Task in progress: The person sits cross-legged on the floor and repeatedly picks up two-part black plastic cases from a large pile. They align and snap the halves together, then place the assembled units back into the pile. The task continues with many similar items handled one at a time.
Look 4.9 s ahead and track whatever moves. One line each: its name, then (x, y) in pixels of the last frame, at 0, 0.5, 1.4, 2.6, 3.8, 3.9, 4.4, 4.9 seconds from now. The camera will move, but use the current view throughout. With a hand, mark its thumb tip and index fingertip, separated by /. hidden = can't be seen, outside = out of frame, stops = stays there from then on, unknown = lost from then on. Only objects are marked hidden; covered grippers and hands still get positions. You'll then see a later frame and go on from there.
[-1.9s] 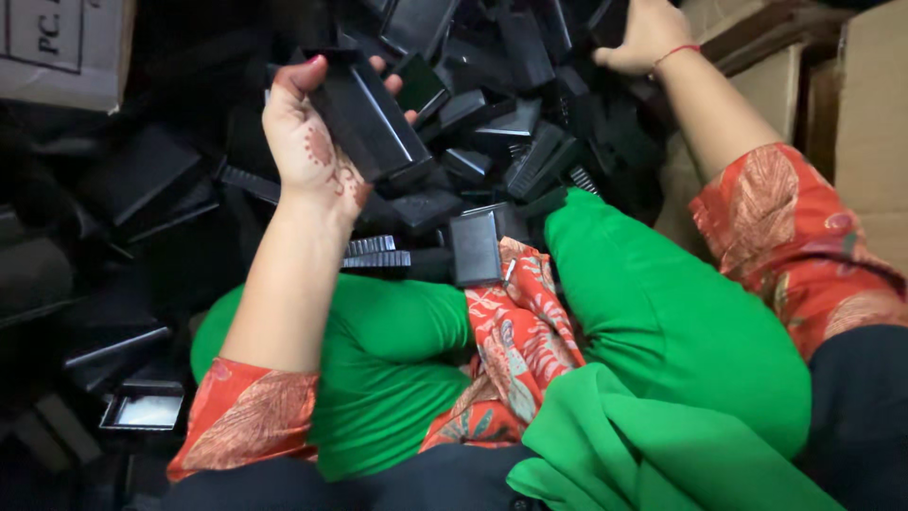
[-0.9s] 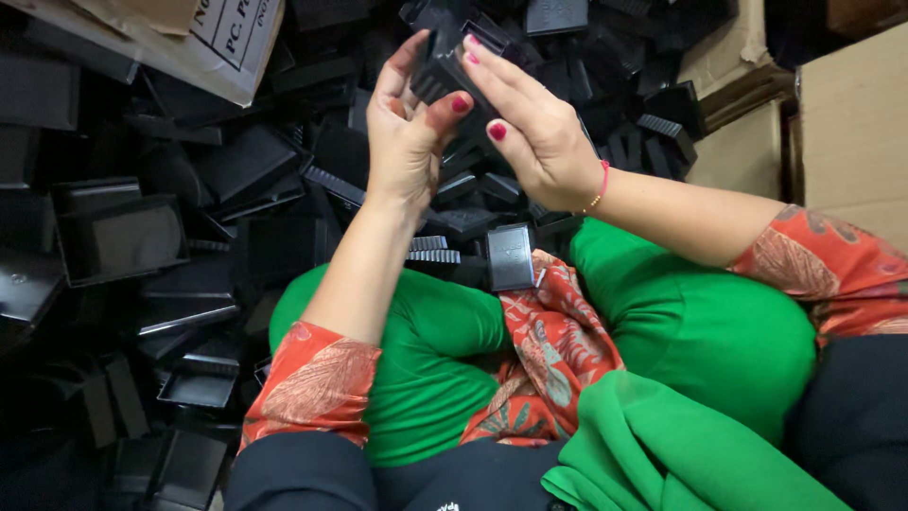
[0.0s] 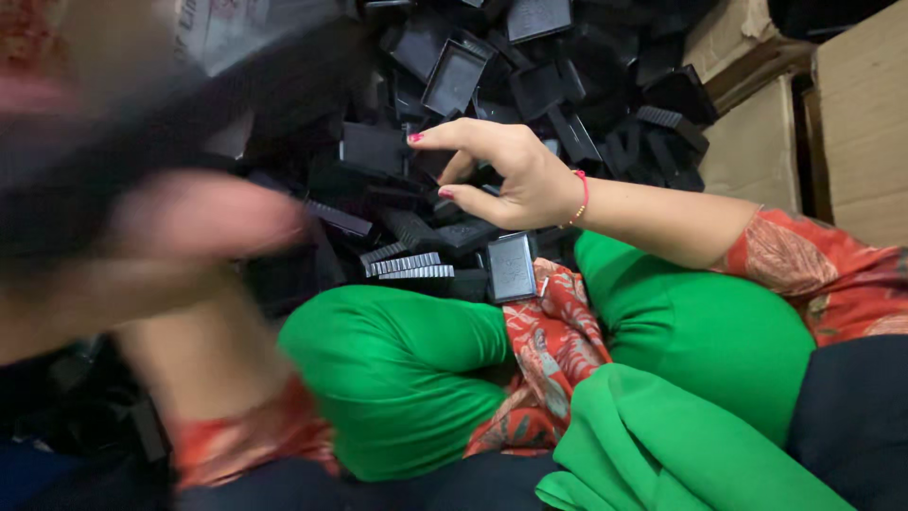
black plastic case tray: hidden (534, 83) (411, 89) (432, 102) (457, 126) (449, 126) (447, 129) (474, 126)
ribbed black plastic case half: hidden hidden hidden (466, 87) (472, 104) (463, 106) (458, 107) (483, 112)
right hand: (452, 191)/(428, 145) (518, 100)/(517, 58) (465, 180)/(433, 103) (478, 138)/(468, 48) (517, 94)/(488, 42) (502, 112)/(473, 52) (493, 130)/(462, 73) (489, 170)/(467, 76)

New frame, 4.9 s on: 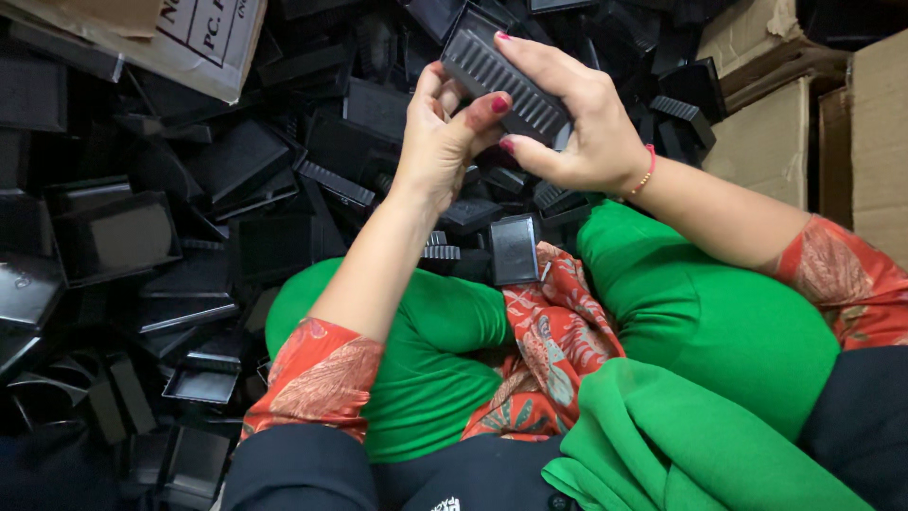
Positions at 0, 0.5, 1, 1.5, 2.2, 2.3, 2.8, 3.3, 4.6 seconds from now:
black plastic case tray: (499, 97) (479, 96) (475, 138) hidden hidden hidden hidden hidden hidden
ribbed black plastic case half: (511, 82) (483, 82) (476, 123) hidden hidden hidden hidden hidden hidden
black plastic case tray: hidden hidden hidden hidden (658, 135) (658, 128) (456, 105) (422, 118) (399, 102)
left hand: (496, 98)/(472, 61) (469, 94)/(446, 63) (482, 147)/(442, 109) outside (430, 84)/(425, 75) (429, 84)/(426, 75) (474, 124)/(472, 93) (355, 79)/(420, 54) (319, 61)/(395, 61)
right hand: (514, 145)/(504, 38) (507, 145)/(492, 79) (499, 153)/(485, 92) (533, 112)/(521, 61) (638, 157)/(653, 128) (638, 151)/(653, 132) (475, 148)/(472, 164) (651, 79)/outside (505, 105)/(484, 49)

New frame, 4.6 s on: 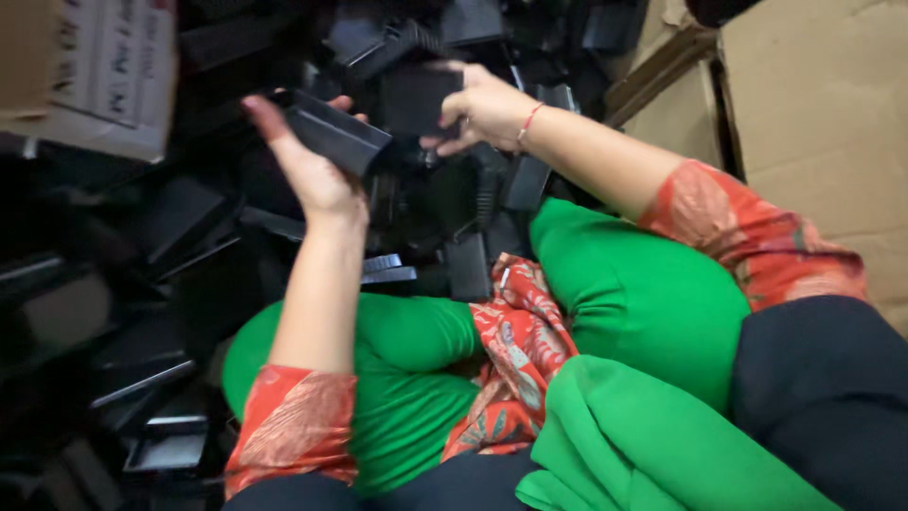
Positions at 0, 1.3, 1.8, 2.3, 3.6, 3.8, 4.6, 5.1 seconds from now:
black plastic case tray: (335, 133) (359, 109) (234, 164) hidden hidden hidden hidden hidden
black plastic case lid: (420, 99) (383, 92) (242, 133) hidden hidden hidden hidden hidden
black plastic case tray: hidden hidden hidden hidden hidden (373, 123) (255, 117) (308, 96)
left hand: (246, 106)/(326, 95) (396, 145)/(347, 67) (296, 143)/(106, 99) (302, 41)/(262, 12) (420, 178)/(427, 161) (357, 112)/(353, 103) (172, 111)/(229, 71) (243, 79)/(275, 46)
right hand: (439, 121)/(412, 72) (428, 184)/(383, 99) (406, 182)/(366, 126) (451, 66)/(444, 26) (469, 80)/(466, 76) (469, 79)/(467, 77) (532, 180)/(506, 148) (479, 141)/(473, 130)

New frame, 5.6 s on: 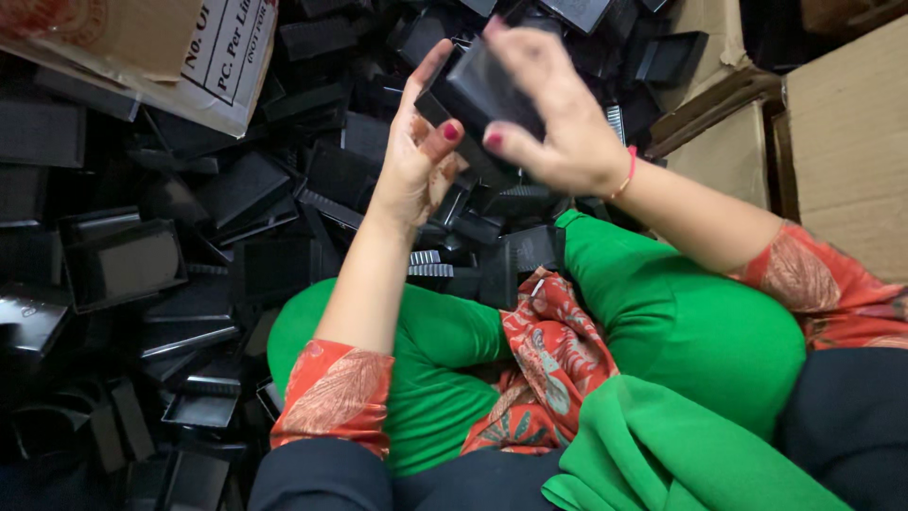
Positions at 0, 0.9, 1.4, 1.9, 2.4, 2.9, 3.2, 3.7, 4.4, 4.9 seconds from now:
black plastic case tray: (457, 125) (445, 119) (423, 137) hidden hidden hidden hidden hidden hidden hidden
black plastic case lid: (497, 94) (468, 111) (428, 116) hidden hidden hidden hidden hidden hidden hidden
black plastic case tray: hidden hidden hidden hidden hidden (438, 134) (439, 140) (365, 130) (397, 134) (396, 130)
small ribbed black case half: hidden hidden hidden hidden (484, 160) (478, 172) (458, 190) (502, 195) stops
left hand: (456, 129)/(445, 43) (474, 146)/(426, 59) (451, 113)/(335, 68) (393, 50)/(363, 51) (435, 208)/(428, 167) (468, 136)/(432, 103) (437, 113)/(445, 100) (294, 100)/(339, 89) (330, 89)/(392, 106) (339, 96)/(371, 97)
right hand: (493, 133)/(496, 28) (480, 182)/(466, 87) (481, 165)/(452, 111) (498, 122)/(493, 83) (501, 224)/(504, 205) (491, 179)/(495, 164) (494, 187)/(491, 166) (591, 97)/(609, 80) (563, 180)/(557, 128) (523, 126)/(511, 111)

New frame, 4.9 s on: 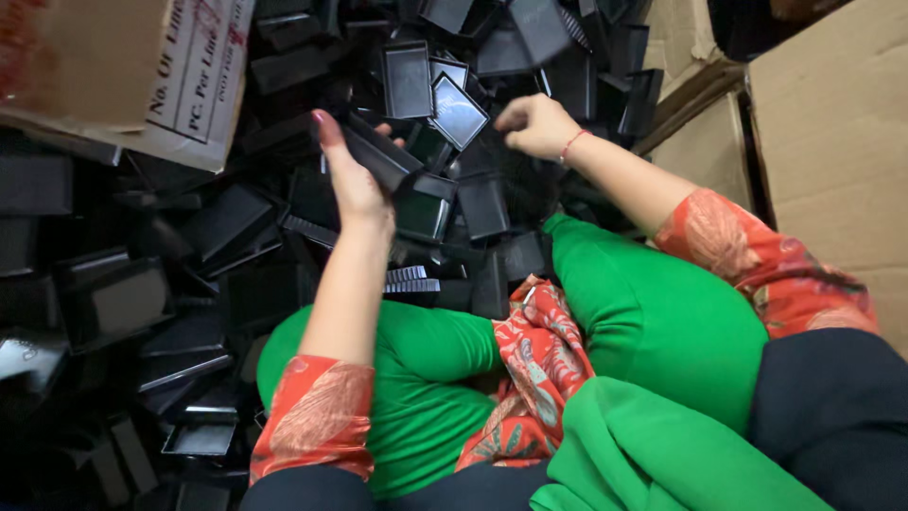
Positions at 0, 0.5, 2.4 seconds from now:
black plastic case tray: (377, 150) (409, 155) hidden
black plastic case lid: (514, 153) (435, 118) hidden
left hand: (317, 123)/(352, 119) (364, 121)/(384, 85) (309, 80)/(257, 71)
right hand: (504, 135)/(491, 121) (445, 154)/(425, 77) (466, 206)/(437, 162)

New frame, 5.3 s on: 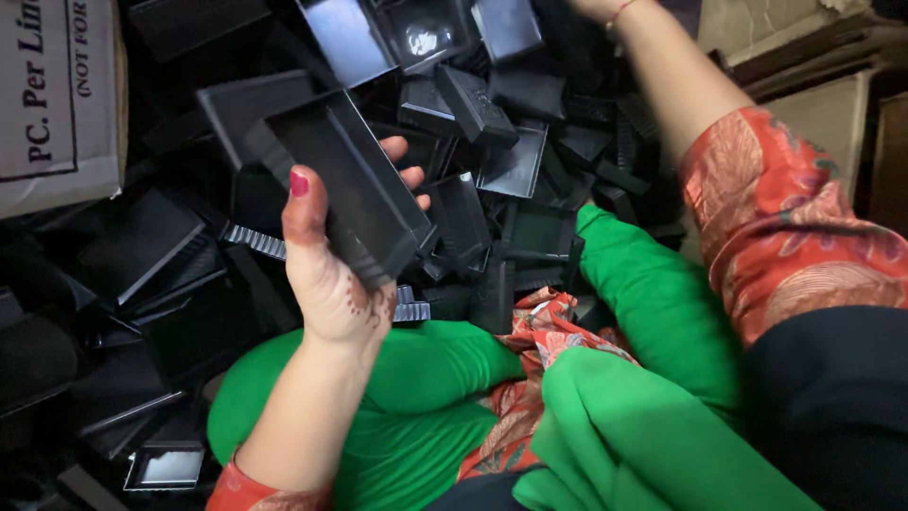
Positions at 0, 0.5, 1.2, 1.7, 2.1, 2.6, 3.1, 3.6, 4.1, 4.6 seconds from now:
ribbed black plastic case tray: (350, 185) (351, 159) (304, 138) (333, 83) (365, 121) (334, 276) hidden hidden hidden hidden
black plastic case lid: hidden hidden (353, 1) (359, 87) (394, 104) (335, 251) hidden hidden hidden hidden
black plastic case tray: hidden hidden hidden hidden hidden hidden hidden (472, 49) (380, 126) (423, 133)
left hand: (290, 176)/(374, 141) (313, 135)/(344, 116) (270, 137)/(221, 77) (367, 113)/(302, 14) (427, 173)/(332, 46) (371, 351)/(187, 265) unknown

